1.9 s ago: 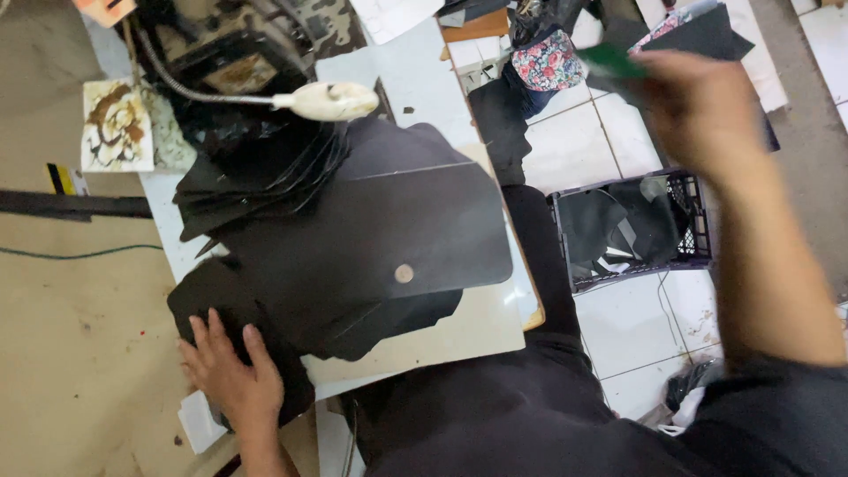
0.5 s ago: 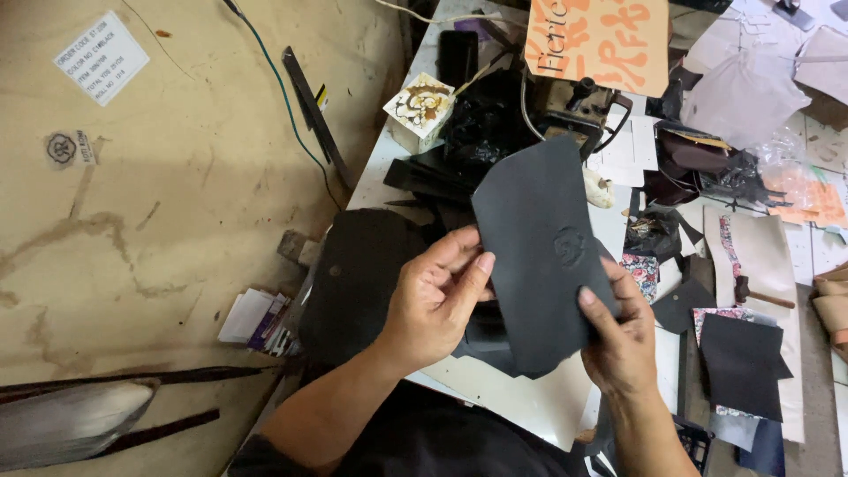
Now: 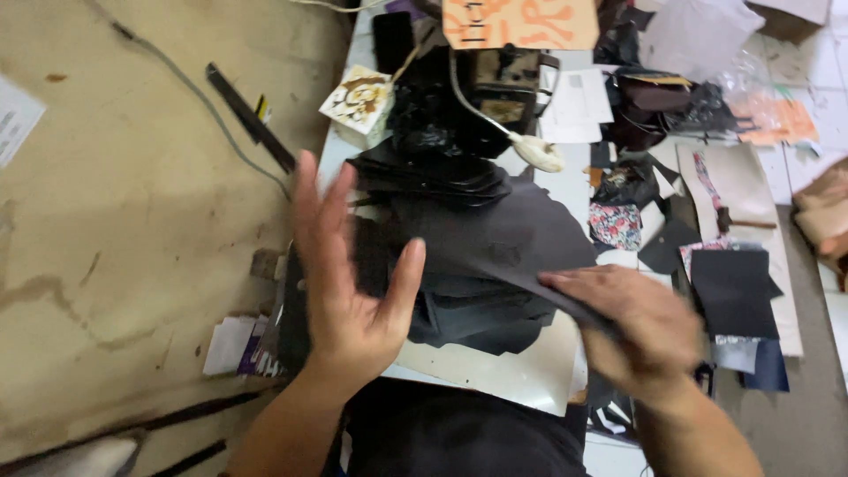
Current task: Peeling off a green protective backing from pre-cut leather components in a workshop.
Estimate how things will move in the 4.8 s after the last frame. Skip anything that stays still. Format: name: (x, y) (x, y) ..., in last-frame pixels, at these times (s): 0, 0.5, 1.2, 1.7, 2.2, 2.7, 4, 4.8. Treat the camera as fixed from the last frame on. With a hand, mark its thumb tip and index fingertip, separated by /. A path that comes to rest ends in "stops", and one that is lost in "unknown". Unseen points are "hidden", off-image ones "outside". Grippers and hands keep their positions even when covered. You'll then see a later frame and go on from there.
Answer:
black leather panel with white backing strip: (583, 302) (500, 261) (489, 271) (483, 269) (492, 187) (493, 197) (553, 197) (562, 221)
black leather panel with glue-marked grey back: (583, 302) (500, 261) (489, 271) (489, 269) (498, 187) (504, 197) (559, 198) (565, 221)
left hand: (401, 244)/(323, 169) (420, 283)/(424, 273) (434, 318)/(437, 293) (466, 272)/(453, 211) (493, 281)/(499, 227) (492, 268)/(526, 234) (550, 269)/(556, 247) (550, 274)/(554, 258)
right hand: (581, 296)/(558, 283) (559, 174)/(564, 178) (501, 171)/(509, 154) (457, 259)/(463, 219) (529, 251)/(525, 221) (546, 246)/(537, 229) (563, 261)/(554, 251) (562, 269)/(561, 256)

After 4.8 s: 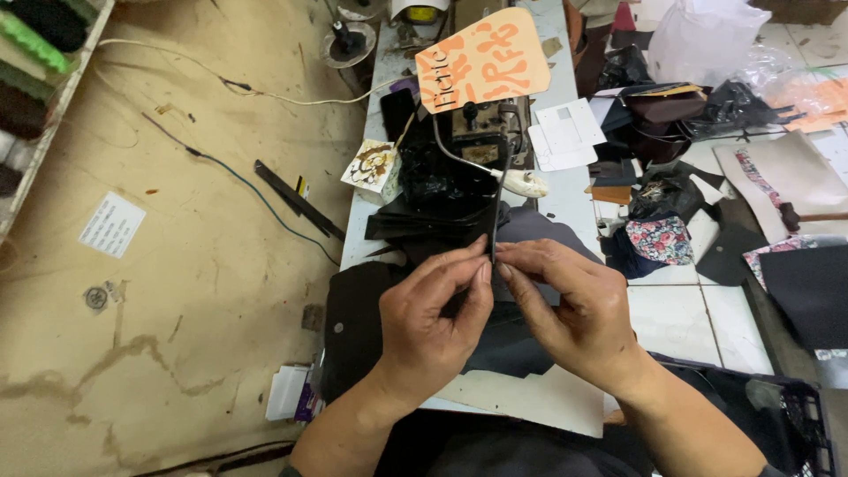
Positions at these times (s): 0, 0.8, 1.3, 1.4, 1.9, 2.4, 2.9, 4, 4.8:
black leather panel with white backing strip: (494, 232) (473, 237) (467, 240) (466, 241) (466, 251) (465, 266) (452, 269) (382, 268) (445, 316)
black leather panel with glue-marked grey back: (497, 232) (476, 233) (470, 236) (470, 237) (477, 230) (482, 225) (481, 244) (596, 210) (605, 234)
left hand: (490, 275)/(493, 262) (460, 271)/(469, 266) (462, 279)/(462, 263) (461, 277)/(461, 262) (458, 263)/(451, 251) (442, 265)/(445, 258) (434, 243)/(430, 258) (285, 261)/(291, 251) (438, 272)/(410, 286)
right hand: (507, 271)/(503, 261) (483, 269)/(480, 261) (474, 274)/(471, 260) (467, 271)/(468, 259) (465, 259)/(466, 253) (470, 248)/(479, 263) (482, 244)/(479, 263) (663, 169)/(656, 196) (677, 191)/(652, 224)

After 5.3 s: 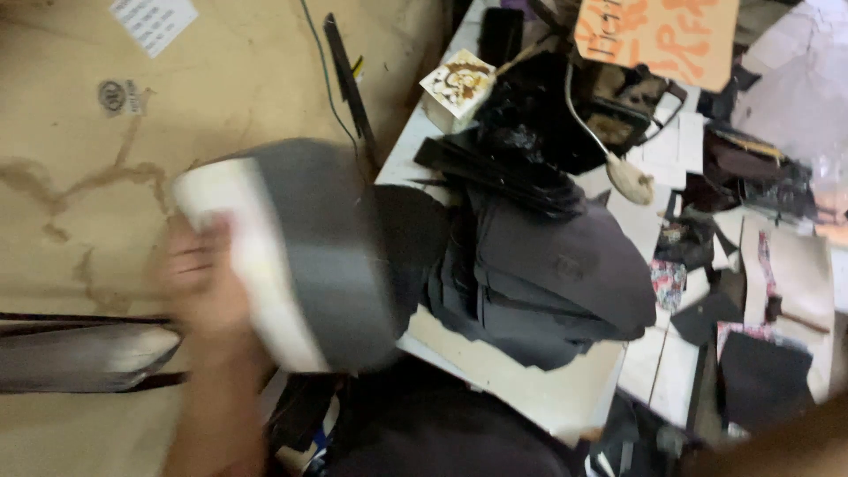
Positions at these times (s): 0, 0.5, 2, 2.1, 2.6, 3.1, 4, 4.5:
black leather panel with white backing strip: (292, 258) (136, 301) (412, 269) (410, 269) (400, 260) stops
black leather panel with glue-marked grey back: (655, 238) (582, 172) (662, 295) (643, 295) hidden hidden hidden hidden
black leather flap with snap and embossed logo: (556, 258) (556, 258) (556, 258) (556, 258) (556, 258) (553, 265) (547, 241) (538, 223)
left hand: (192, 281)/(205, 248) (37, 310)/(59, 294) (422, 267)/(382, 228) (421, 266)/(381, 228) (434, 266)/(418, 230) (482, 280)/(478, 235) (558, 297)/(543, 255) (557, 293)/(562, 249)
right hand: outside (556, 201)/(532, 160) (684, 327)/(677, 309) (640, 350)/(643, 323) (698, 305)/(710, 276) (621, 320)/(607, 292) (549, 297)/(574, 262) (557, 272)/(549, 245)

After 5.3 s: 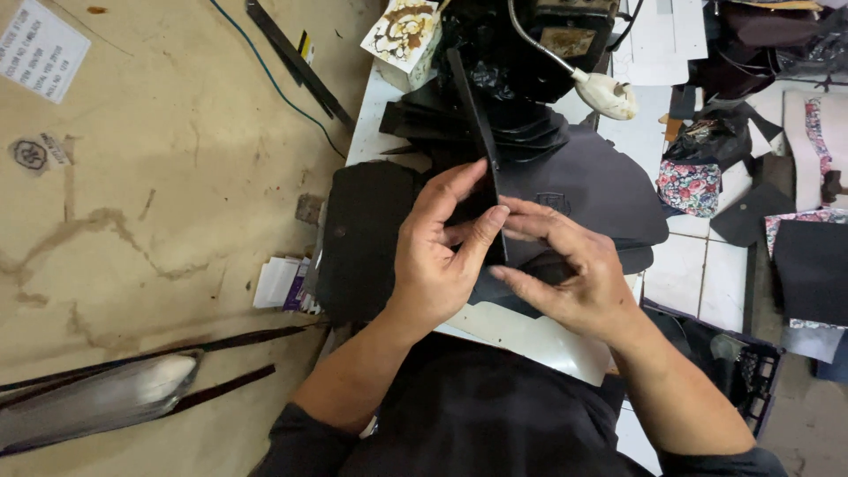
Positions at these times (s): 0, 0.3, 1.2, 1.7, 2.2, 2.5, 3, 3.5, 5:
black leather flap with snap and embossed logo: (484, 166) (475, 183) (512, 172) (517, 177) (516, 176) (518, 175) (519, 177) (523, 174) (523, 184)
left hand: (496, 215)/(482, 165) (479, 203)/(443, 139) (513, 203)/(523, 196) (515, 215)/(529, 212) (515, 214)/(529, 213) (523, 220)/(537, 201) (477, 232)/(480, 221) (491, 238)/(491, 225) (484, 234)/(489, 229)
right hand: (492, 279)/(500, 217) (511, 269)/(507, 256) (541, 233)/(528, 216) (532, 243)/(527, 231) (537, 238)/(533, 231) (539, 231)/(531, 223) (503, 233)/(497, 223) (505, 236)/(501, 226) (506, 227)/(499, 221)

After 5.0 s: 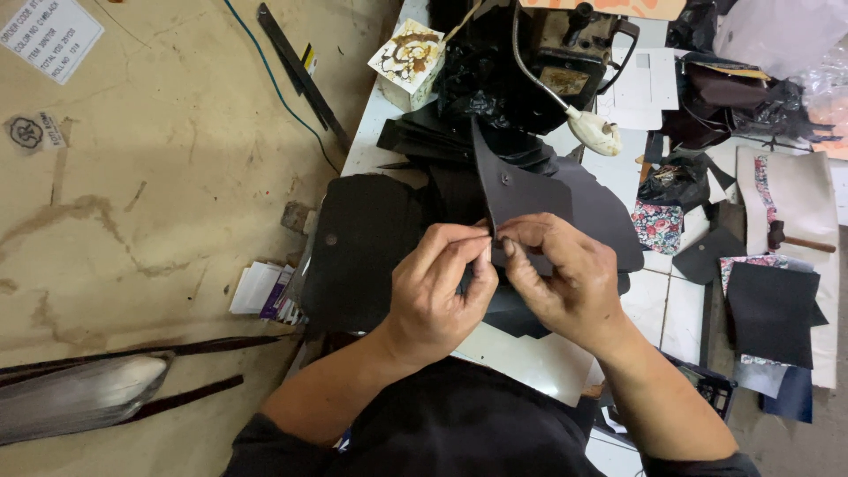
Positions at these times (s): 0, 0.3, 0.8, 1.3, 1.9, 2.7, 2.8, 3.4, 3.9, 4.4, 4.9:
left hand: (484, 247)/(489, 243) (493, 249)/(499, 242) (483, 240)/(489, 238) (480, 237)/(485, 236) (465, 239)/(463, 226) (461, 226)/(471, 216) (464, 226)/(473, 216) (470, 232)/(473, 222) (464, 231)/(467, 221) stops
right hand: (504, 243)/(498, 236) (505, 242)/(500, 237) (509, 231)/(502, 230) (495, 230)/(490, 229) (478, 235)/(473, 231) (490, 224)/(485, 217) (487, 225)/(481, 219) (482, 226)/(480, 226) (482, 225)/(480, 225) (483, 225)/(481, 226) (477, 216)/(475, 219)

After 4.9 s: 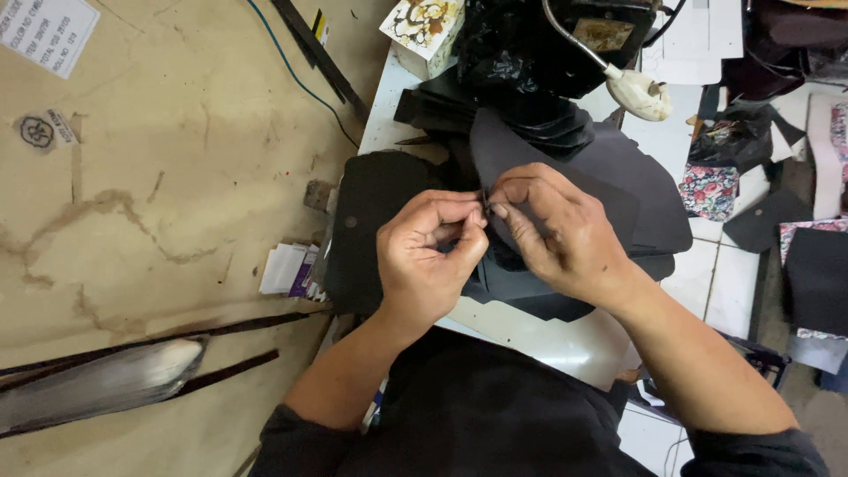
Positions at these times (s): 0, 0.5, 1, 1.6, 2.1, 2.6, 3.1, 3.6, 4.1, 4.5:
black leather flap with snap and embossed logo: (537, 186) (549, 190) (559, 196) (561, 199) (555, 196) (539, 202) (546, 194) (557, 197) (549, 207) (545, 213)
left hand: (479, 218)/(483, 206) (475, 220)/(479, 208) (486, 223)/(492, 212) (499, 224)/(504, 219) (493, 223)/(494, 210) (487, 229)/(491, 223) (496, 229)/(501, 225) (505, 218)/(501, 214) (514, 222)/(512, 238) (512, 231)/(513, 248)
right hand: (499, 201)/(497, 204) (504, 212)/(496, 211) (504, 225)/(503, 219) (509, 221)/(509, 217) (507, 217)/(503, 213) (506, 216)/(509, 223) (507, 221)/(513, 214) (518, 222)/(515, 217) (532, 221)/(533, 223) (553, 215)/(546, 212)

